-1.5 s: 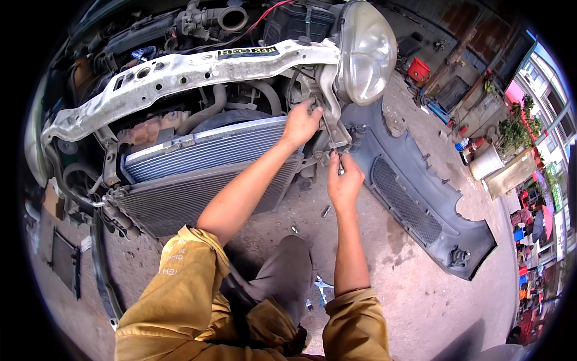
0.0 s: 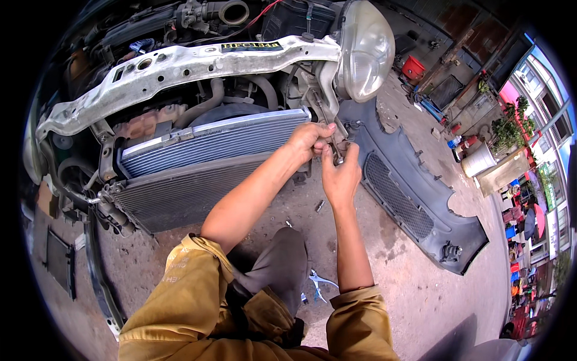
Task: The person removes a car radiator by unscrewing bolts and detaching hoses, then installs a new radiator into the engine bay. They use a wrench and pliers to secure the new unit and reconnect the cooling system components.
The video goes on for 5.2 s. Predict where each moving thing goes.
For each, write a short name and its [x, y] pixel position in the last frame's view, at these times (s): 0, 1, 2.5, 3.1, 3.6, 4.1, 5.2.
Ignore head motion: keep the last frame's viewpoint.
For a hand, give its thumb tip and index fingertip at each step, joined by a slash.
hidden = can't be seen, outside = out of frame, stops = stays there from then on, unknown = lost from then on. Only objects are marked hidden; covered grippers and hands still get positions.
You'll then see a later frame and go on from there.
ratchet wrench with long extension bar: [338, 153] [324, 157] [340, 142] [338, 145] [324, 141] [336, 153] [326, 131]
left hand: [334, 123]/[332, 130] [335, 121]/[337, 128] [316, 110]/[319, 116] [315, 104]/[319, 110] [313, 98]/[317, 105] [337, 126]/[341, 136] [307, 114]/[310, 121]
right hand: [343, 141]/[338, 144] [340, 138]/[337, 140] [360, 137]/[358, 137] [371, 149]/[370, 146] [336, 150]/[354, 150] [348, 153]/[333, 157] [348, 138]/[327, 151]

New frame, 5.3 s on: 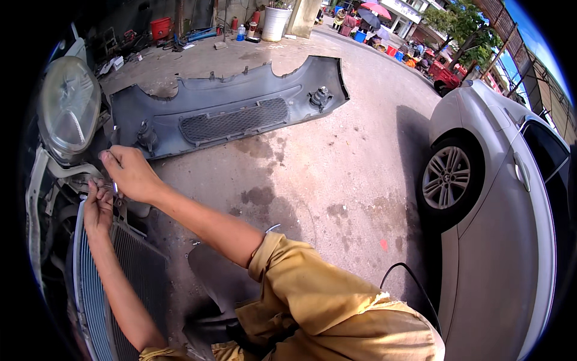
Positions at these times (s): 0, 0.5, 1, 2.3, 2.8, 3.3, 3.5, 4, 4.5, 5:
ratchet wrench with long extension bar: [115, 183] [123, 172] [120, 159] [121, 179] [130, 188] [129, 194] [169, 195] [258, 211] [258, 217] [258, 223]
left hand: [91, 182]/[97, 180] [92, 171]/[96, 169] [90, 171]/[94, 170] [77, 191]/[73, 190] [82, 180]/[81, 179] [77, 184]/[79, 185] [78, 178]/[81, 181] [69, 180]/[70, 186] [72, 175]/[75, 184] [74, 170]/[77, 178]
right hand: [105, 153]/[116, 174] [123, 142]/[129, 154] [113, 172]/[121, 165] [122, 192]/[122, 189] [140, 188]/[142, 185] [133, 198]/[141, 194] [174, 200]/[179, 196] [254, 211]/[260, 213] [261, 223]/[265, 221] [177, 253]/[177, 246]

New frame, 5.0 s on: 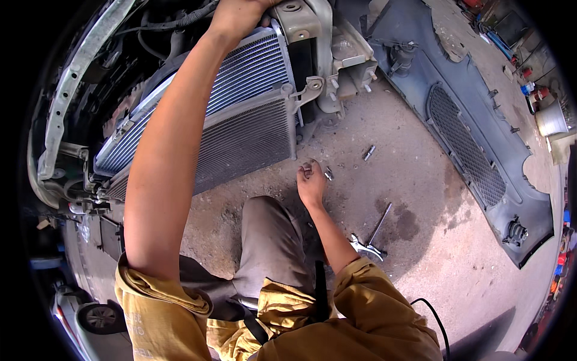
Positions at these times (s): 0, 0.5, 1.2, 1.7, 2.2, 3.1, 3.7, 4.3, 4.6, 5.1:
grey finned A/C condenser: [221, 144] [203, 163] [205, 162] [196, 172] [193, 168] [190, 169] [190, 180] [187, 178] [185, 172] [192, 162]
left hand: outside/[281, 2] outside/[284, 8] [154, 217]/[152, 214] [155, 204]/[151, 205] [153, 199]/[163, 204] [152, 200]/[160, 211] [146, 206]/[160, 209] [149, 203]/[162, 200] [143, 200]/[156, 205] [143, 195]/[157, 192]
right hand: [301, 167]/[308, 162] [290, 126]/[299, 122] [315, 122]/[323, 116] [329, 126]/[337, 117] [324, 116]/[336, 112] [329, 98]/[343, 94] [369, 120]/[356, 112] [368, 98]/[354, 94] [356, 99]/[346, 87] [343, 89]/[331, 77]

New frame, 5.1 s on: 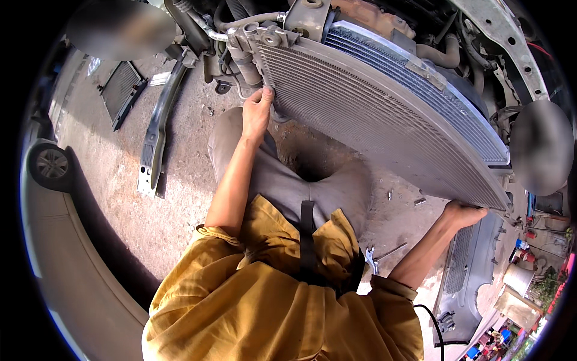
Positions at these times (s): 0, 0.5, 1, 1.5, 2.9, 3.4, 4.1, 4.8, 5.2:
grey finned A/C condenser: [374, 126] [392, 131] [409, 123] [405, 120] [382, 112] [399, 119] [439, 157] [465, 190] [460, 195]
left hand: [269, 87]/[274, 95] [298, 119]/[327, 111] [300, 116]/[330, 112] [297, 112]/[329, 107] [332, 116]/[344, 131] [363, 138]/[361, 150] [505, 184]/[504, 166] [517, 178]/[513, 168] [521, 186]/[517, 181]
right hand: [487, 199]/[486, 184] [495, 201]/[495, 187] [500, 207]/[500, 198] [500, 199]/[498, 190] [477, 169]/[466, 161] [488, 161]/[495, 158] [366, 228]/[369, 228] [347, 226]/[350, 226] [347, 226]/[350, 226]

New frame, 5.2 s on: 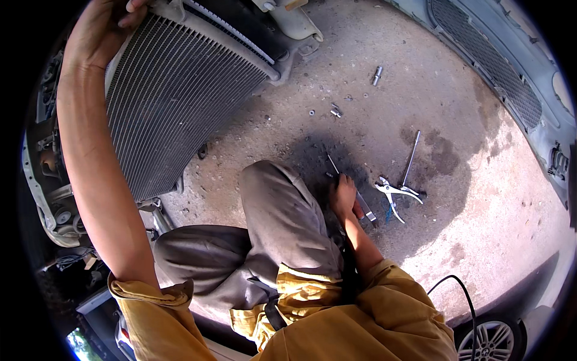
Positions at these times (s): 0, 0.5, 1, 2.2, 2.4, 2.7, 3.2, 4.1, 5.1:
grey finned A/C condenser: [176, 99] [172, 97] [138, 90] [166, 97] [171, 105] [182, 103] [177, 110] [177, 105] [177, 103]
small metal bolt: hidden hidden [317, 91] outside outside outside outside stops
right hand: [334, 183]/[339, 179] [335, 106]/[340, 102] [312, 91]/[319, 86] outside outside outside outside outside outside

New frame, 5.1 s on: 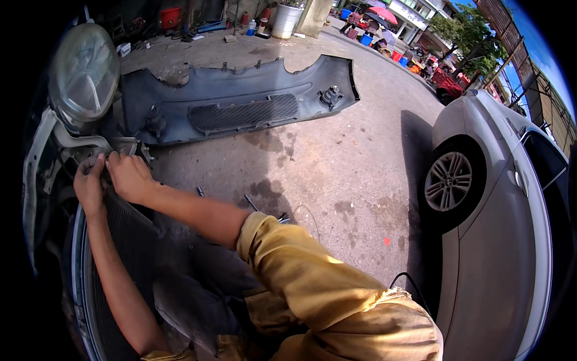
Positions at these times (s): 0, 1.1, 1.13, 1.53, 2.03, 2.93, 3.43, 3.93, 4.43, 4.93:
grey finned A/C condenser: [126, 262] [127, 263] [126, 263] [125, 264] [125, 248] [115, 304] outside outside outside outside
small metal bolt: hidden hidden hidden hidden hidden hidden [170, 334] outside outside outside
left hand: [99, 155]/[99, 159] [98, 157]/[96, 162] [98, 157]/[96, 162] [98, 157]/[95, 161] [103, 152]/[97, 158] [106, 142]/[102, 146] outside unknown
right hand: [109, 165]/[115, 164] [108, 165]/[116, 166] [108, 168]/[115, 166] [106, 159]/[109, 169] [222, 187]/[223, 194] [202, 236]/[199, 224] [173, 341]/[172, 333] outside outside unknown

